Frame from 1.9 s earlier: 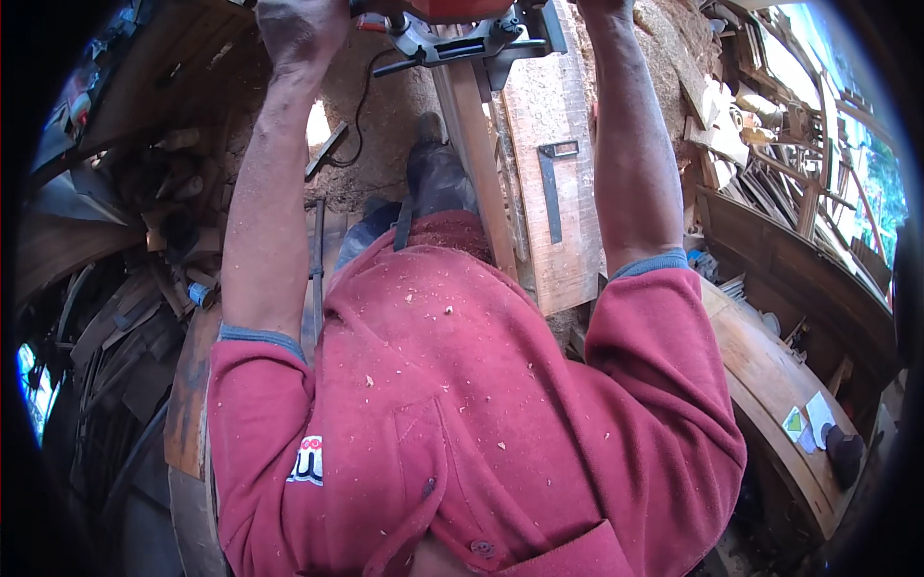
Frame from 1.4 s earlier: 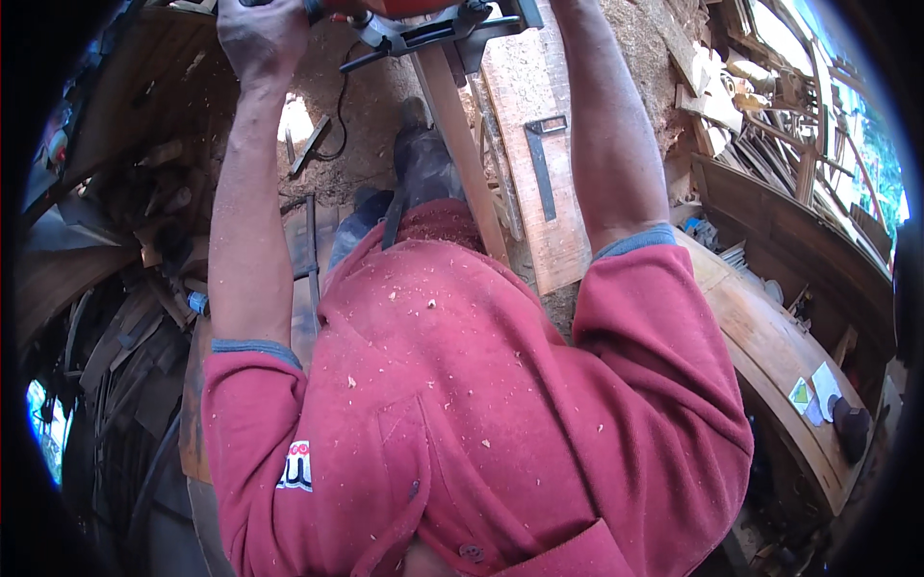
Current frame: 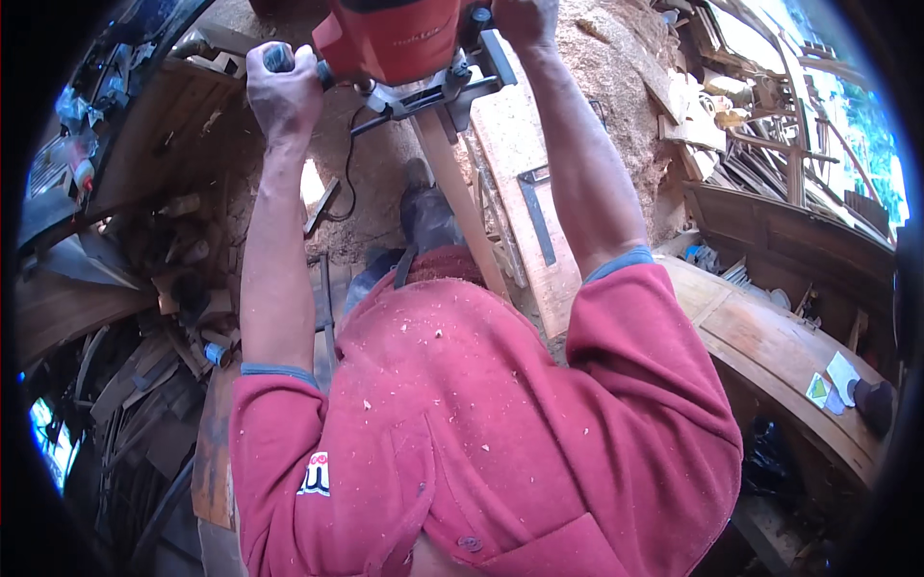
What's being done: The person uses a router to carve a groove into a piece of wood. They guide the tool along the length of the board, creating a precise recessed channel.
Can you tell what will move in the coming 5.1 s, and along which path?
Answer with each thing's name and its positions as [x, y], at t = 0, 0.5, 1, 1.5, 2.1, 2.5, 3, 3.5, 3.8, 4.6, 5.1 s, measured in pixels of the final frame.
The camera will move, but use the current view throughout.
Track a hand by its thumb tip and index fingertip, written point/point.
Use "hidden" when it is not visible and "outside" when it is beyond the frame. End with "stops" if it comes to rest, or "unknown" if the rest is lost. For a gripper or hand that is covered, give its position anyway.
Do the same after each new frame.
red plunge router: [401, 40] [414, 58] [405, 61] [410, 40] [397, 34] [397, 22] [413, 55] [412, 56] [408, 63] [414, 57] [402, 54]
left hand: [313, 47]/[292, 49] [309, 40]/[294, 50] [303, 46]/[290, 54] [308, 39]/[287, 41] [296, 54]/[284, 59] [292, 45]/[272, 50] [302, 40]/[289, 47] [306, 44]/[293, 49] [312, 57]/[300, 63] [319, 54]/[298, 57] [312, 63]/[293, 67]
right hand: outside outside outside outside outside outside outside outside outside [500, 2]/outside [478, 11]/[480, 2]

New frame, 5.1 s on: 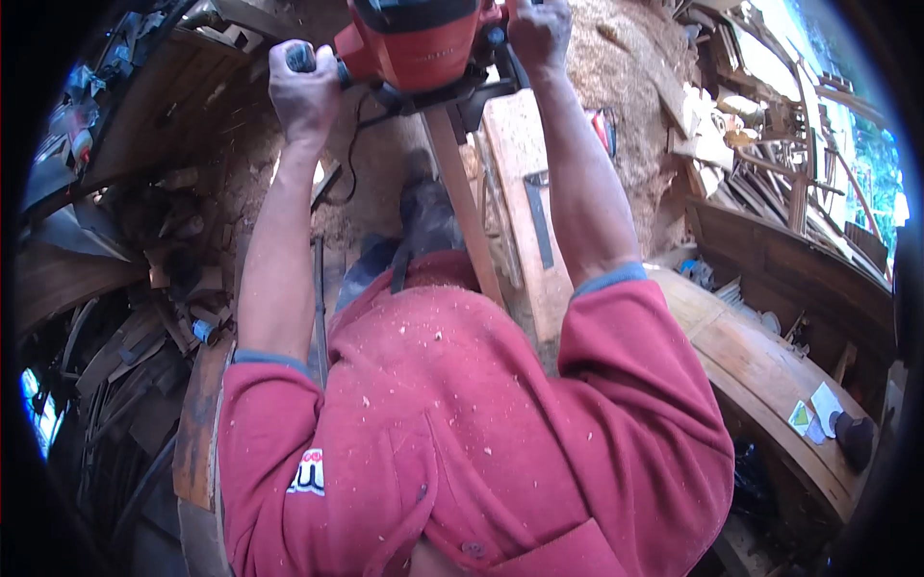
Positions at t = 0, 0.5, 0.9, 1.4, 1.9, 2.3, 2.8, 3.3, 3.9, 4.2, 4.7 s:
red plunge router: [422, 46] [426, 54] [430, 61] [428, 39] [440, 53] [432, 60] [439, 37] [445, 48] [438, 34] [444, 47] [433, 36]
left hand: [326, 48]/[307, 50] [314, 29]/[298, 35] [326, 42]/[313, 48] [324, 26]/[299, 28] [319, 28]/[304, 34] [322, 35]/[306, 42] [323, 24]/[307, 31] [330, 46]/[315, 51] [320, 26]/[303, 32] [328, 48]/[315, 52] [315, 28]/[300, 33]
right hand: [505, 10]/[508, 0] outside outside outside outside outside outside outside outside [528, 3]/outside outside

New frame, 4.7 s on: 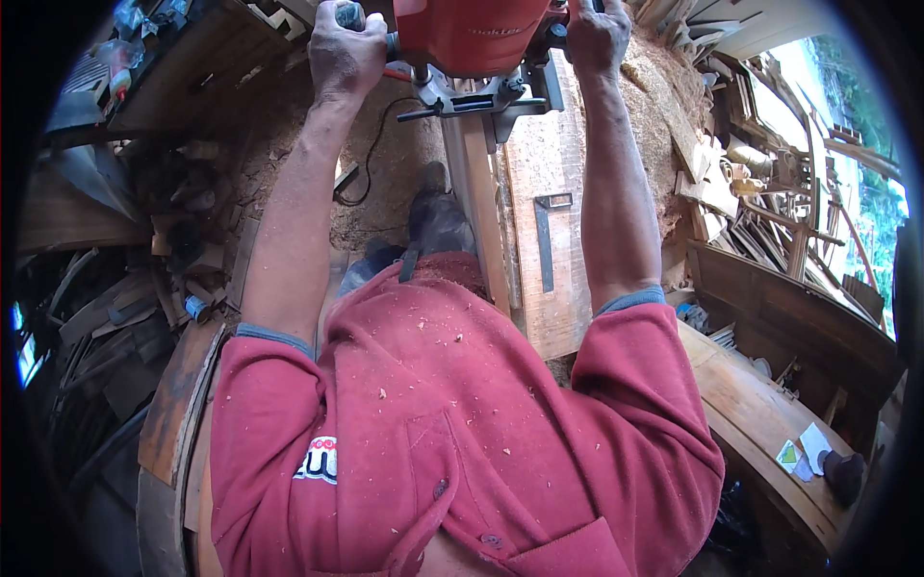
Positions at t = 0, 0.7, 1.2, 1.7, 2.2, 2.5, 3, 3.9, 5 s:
left hand: [371, 13]/[357, 15] [382, 13]/[359, 7] [389, 40]/[368, 35] [383, 20]/[360, 19] [384, 32]/[364, 29] [382, 22]/[365, 25] [393, 41]/[370, 34] [390, 27]/[367, 21] [385, 22]/[367, 23]
right hand: outside outside [557, 25]/[563, 22] [570, 15]/[574, 8] [560, 16]/[562, 10] [578, 13]/[581, 3] [561, 33]/[562, 26] [568, 12]/[573, 6] [586, 3]/outside

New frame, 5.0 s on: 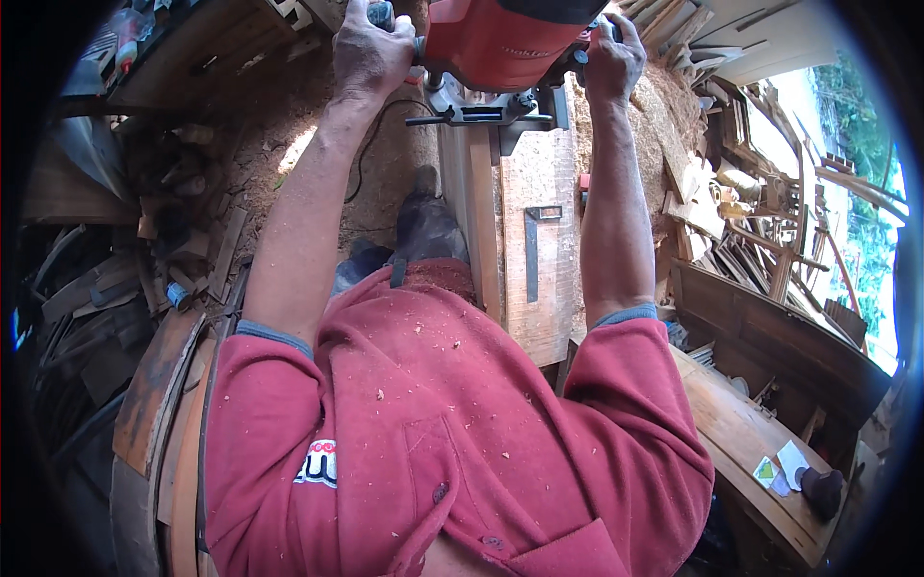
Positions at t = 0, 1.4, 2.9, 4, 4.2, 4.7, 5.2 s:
red plunge router: [502, 43] [503, 50] [503, 63] [503, 48] [500, 45] [493, 62] [500, 53]
left hand: [400, 18]/[382, 17] [405, 26]/[383, 16] [412, 38]/[390, 32] [409, 27]/[383, 20] [398, 18]/[376, 16] [398, 42]/[379, 38] [407, 39]/[385, 27]
right hand: [598, 18]/[599, 14] [585, 30]/[593, 23] [580, 48]/[587, 43] [579, 28]/[580, 27] [599, 18]/[598, 12] [573, 47]/[578, 44] [592, 34]/[590, 35]

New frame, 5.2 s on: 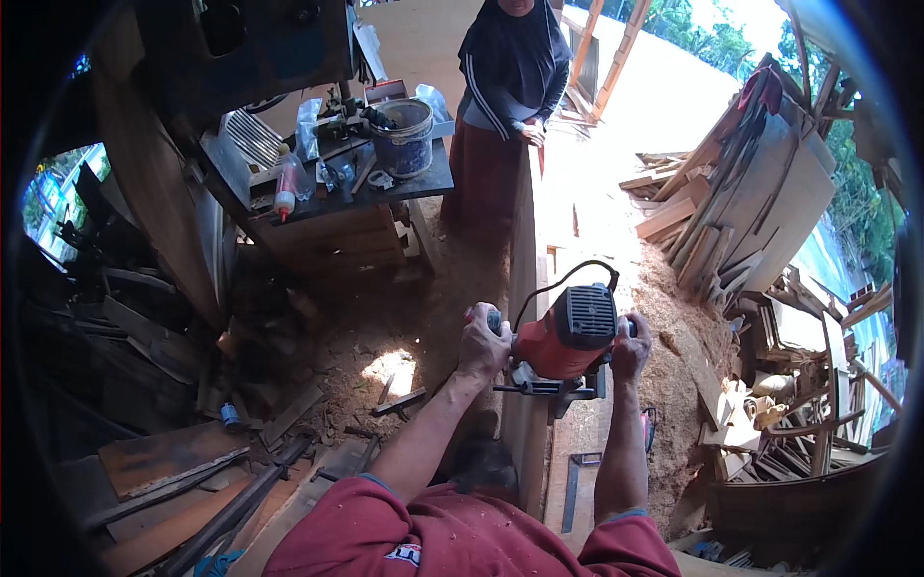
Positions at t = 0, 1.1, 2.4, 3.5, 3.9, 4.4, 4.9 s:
right hand: [625, 319]/[624, 319] [617, 330]/[616, 329] [634, 304]/[634, 301] [627, 313]/[628, 308] [612, 323]/[613, 321] [625, 317]/[628, 311] [620, 319]/[621, 316]

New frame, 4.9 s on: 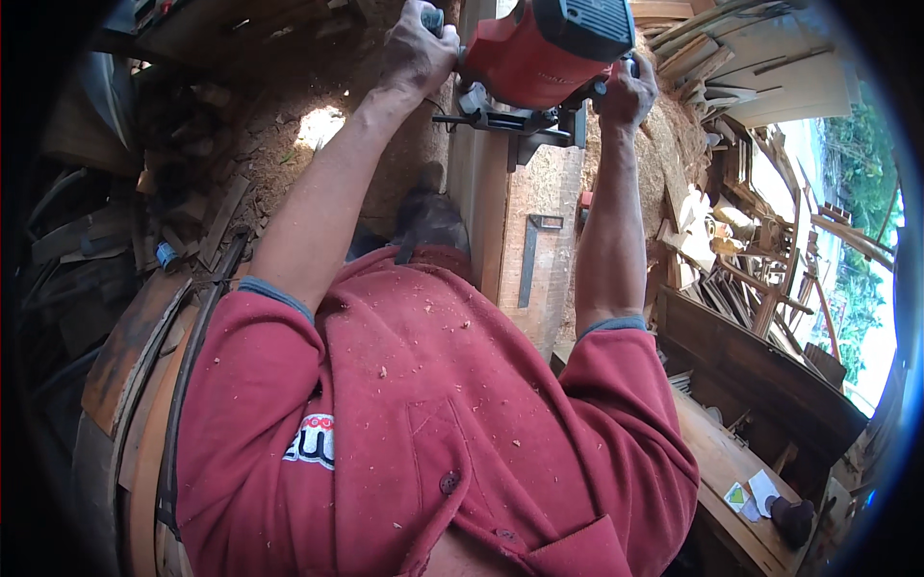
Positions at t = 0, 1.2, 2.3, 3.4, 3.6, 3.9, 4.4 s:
red plunge router: [537, 61] [543, 54] [521, 71] [518, 73] [528, 65] [526, 73] [525, 72]
left hand: [448, 25]/[430, 18] [451, 14]/[432, 8] [442, 39]/[421, 27] [442, 42]/[424, 32] [443, 34]/[427, 22] [445, 45]/[427, 33] [442, 42]/[423, 32]
right hand: [618, 54]/[617, 53] [632, 45]/[630, 43] [600, 62]/[604, 61] [599, 71]/[602, 66] [607, 60]/[608, 58] [603, 69]/[606, 67] [601, 66]/[600, 66]

